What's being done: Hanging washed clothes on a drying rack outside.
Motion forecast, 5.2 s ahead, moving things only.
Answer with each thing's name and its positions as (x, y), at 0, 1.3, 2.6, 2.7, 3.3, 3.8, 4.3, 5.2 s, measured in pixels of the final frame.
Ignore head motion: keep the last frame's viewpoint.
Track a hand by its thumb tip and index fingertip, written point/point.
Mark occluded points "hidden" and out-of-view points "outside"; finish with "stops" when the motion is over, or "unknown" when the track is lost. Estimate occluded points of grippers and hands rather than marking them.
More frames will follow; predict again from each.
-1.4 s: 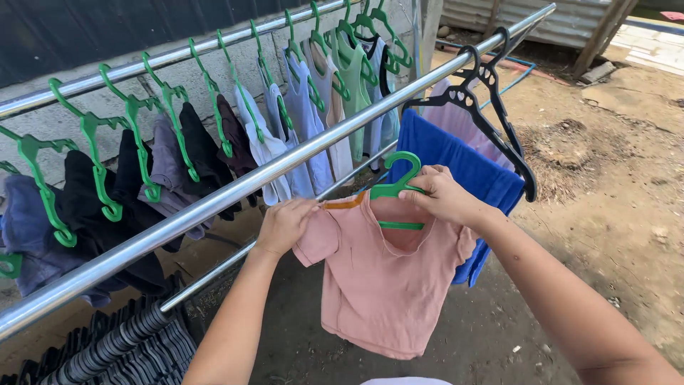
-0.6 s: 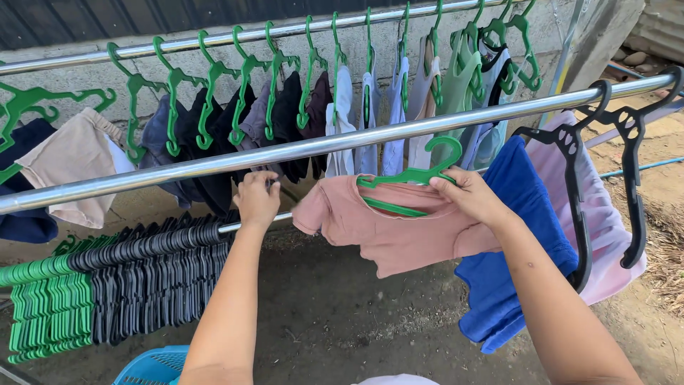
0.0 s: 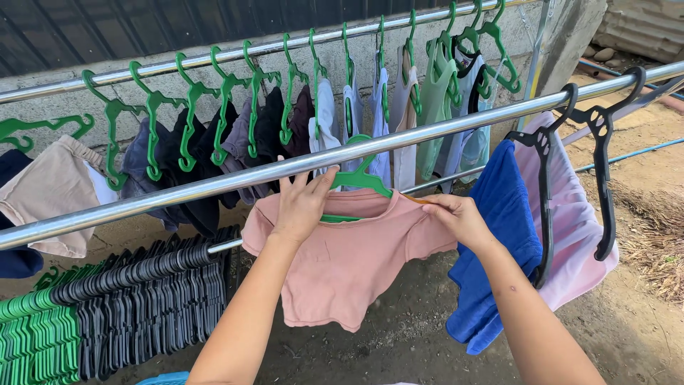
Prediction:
small pink T-shirt: (347, 257) (364, 266) (420, 211) (430, 207) (457, 182) (421, 143) (428, 126) (430, 119)
green plastic hanger: (355, 180) (366, 196) (424, 150) (434, 145) (455, 106) (432, 55) (427, 42) (428, 38)
left hand: (329, 187)/(336, 164) (355, 203)/(342, 174) (398, 154)/(410, 134) (409, 146)/(421, 125) (429, 110)/(416, 95) (406, 118)/(398, 97) (413, 114)/(400, 95) (426, 132)/(420, 110)
right hand: (426, 212)/(423, 202) (399, 206)/(399, 199) (474, 177)/(466, 172) (478, 173)/(473, 174) (468, 154)/(471, 135) (437, 87)/(441, 68) (431, 70)/(432, 50) (413, 191)/(423, 169)

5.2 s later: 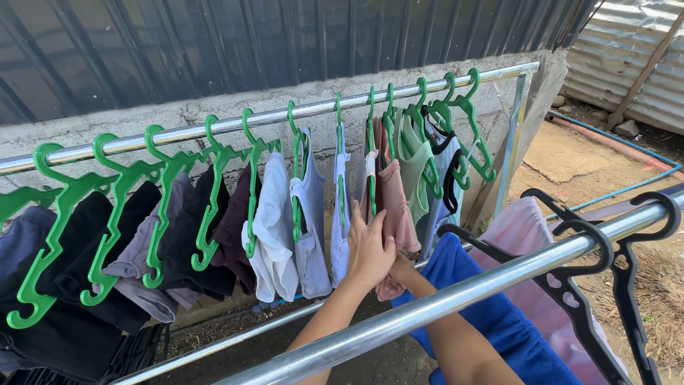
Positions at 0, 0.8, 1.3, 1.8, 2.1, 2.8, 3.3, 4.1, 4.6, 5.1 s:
small pink T-shirt: (394, 214) (397, 199) (383, 205) (397, 208) (398, 208) (395, 196) (380, 266) stops
left hand: (390, 238)/(381, 209) (388, 253)/(385, 250) (421, 159)/(412, 143) (387, 123)/(392, 133) (383, 129)/(392, 131) (396, 223)/(404, 220) outside outside outside outside
right hand: (379, 281)/(391, 249) (413, 252)/(427, 249) (415, 164)/(409, 169) (405, 158)/(409, 160) (395, 145)/(397, 142) (395, 223)/(411, 206) outside outside outside outside

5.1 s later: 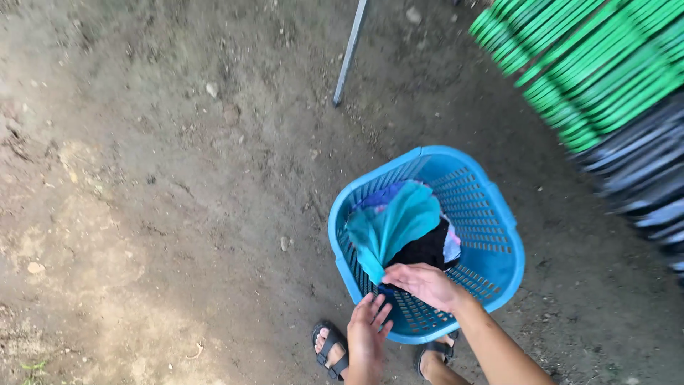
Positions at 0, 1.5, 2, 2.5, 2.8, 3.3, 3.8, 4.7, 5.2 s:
turquoise underwear: (390, 227) outside outside outside outside outside outside outside outside
left hand: (362, 302)/(371, 295) outside outside unknown
right hand: (407, 270)/(390, 274) outside unknown

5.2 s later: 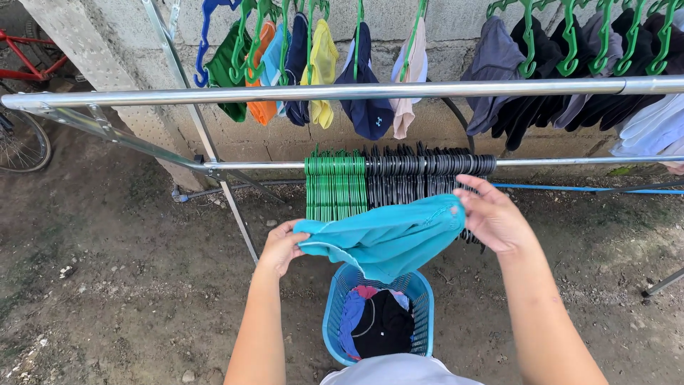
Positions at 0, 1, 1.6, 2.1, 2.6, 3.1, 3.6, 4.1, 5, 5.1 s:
turquoise underwear: (385, 237) (351, 271) (376, 273) (401, 225) (393, 256) (370, 240) (383, 232) (395, 254) (398, 312) (390, 319)
left hand: (305, 233)/(306, 223) (383, 225)/(394, 230) (292, 260)/(299, 238) (315, 234)/(316, 213) (320, 198)/(321, 184) (321, 166)/(361, 170) (369, 195)/(388, 196) (337, 220)/(338, 221) (385, 256)/(391, 240) (386, 264)/(395, 253)
right hand: (461, 199)/(456, 182) (379, 252)/(379, 207) (459, 255)/(463, 248) (500, 236)/(497, 232) (510, 239)/(509, 238) (416, 277)/(430, 250) (443, 247)/(411, 234) (558, 224)/(498, 212) (392, 278)/(389, 280) (388, 279)/(397, 281)

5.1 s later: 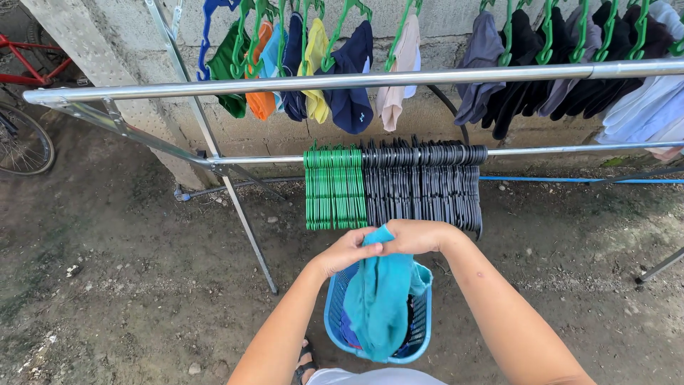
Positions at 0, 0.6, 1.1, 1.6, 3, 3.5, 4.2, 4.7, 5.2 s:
turquoise underwear: (382, 291) (290, 232) (233, 173) (236, 166) (428, 227) (434, 205) (458, 172) (514, 190) (583, 198)
green plastic hanger: hidden hidden (310, 173) (306, 173) (516, 240) (472, 255) (579, 191) outside outside
left hand: (377, 241)/(386, 232) (246, 204)/(258, 210) (247, 172)/(247, 182) (241, 155)/(247, 162) (428, 176)/(452, 180) (437, 166)/(454, 141) (435, 129)/(442, 117) (480, 152)/(484, 136) (550, 137)/(530, 129)
right hand: (379, 254)/(387, 257) (329, 251)/(333, 246) (302, 188)/(321, 176) (313, 195)/(321, 193) (506, 262)/(494, 253) (474, 236)/(453, 230) (543, 191)/(573, 168) (683, 191)/(681, 181) outside

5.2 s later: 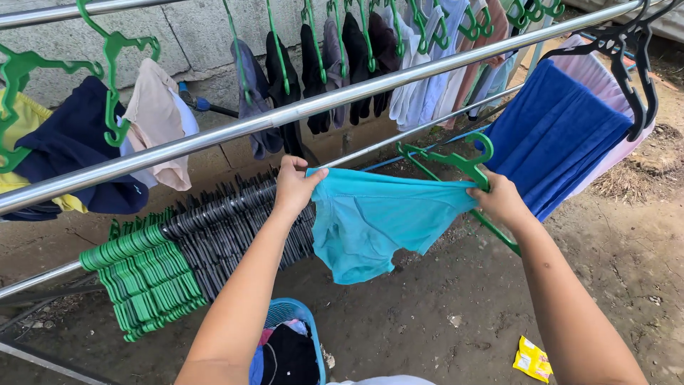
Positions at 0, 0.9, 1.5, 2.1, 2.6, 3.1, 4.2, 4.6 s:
turquoise underwear: (376, 219) (381, 164) (392, 178) (419, 189) (432, 171) (427, 190) (385, 236) (393, 191)
green plastic hanger: (462, 180) (459, 134) (465, 201) (473, 120) (453, 138) (455, 149) (399, 198) (386, 160)
left hand: (324, 172)/(308, 167) (336, 106)/(334, 101) (356, 130)/(351, 129) (371, 185)/(366, 166) (409, 119)/(401, 117) (395, 136)/(384, 130) (337, 155)/(340, 158) (329, 152)/(319, 142)
right hand: (469, 192)/(466, 180) (456, 144)/(453, 140) (446, 198)/(450, 198) (469, 120)/(461, 126) (461, 168)/(455, 161) (478, 143)/(448, 168) (429, 235)/(411, 187) (425, 182)/(412, 180)

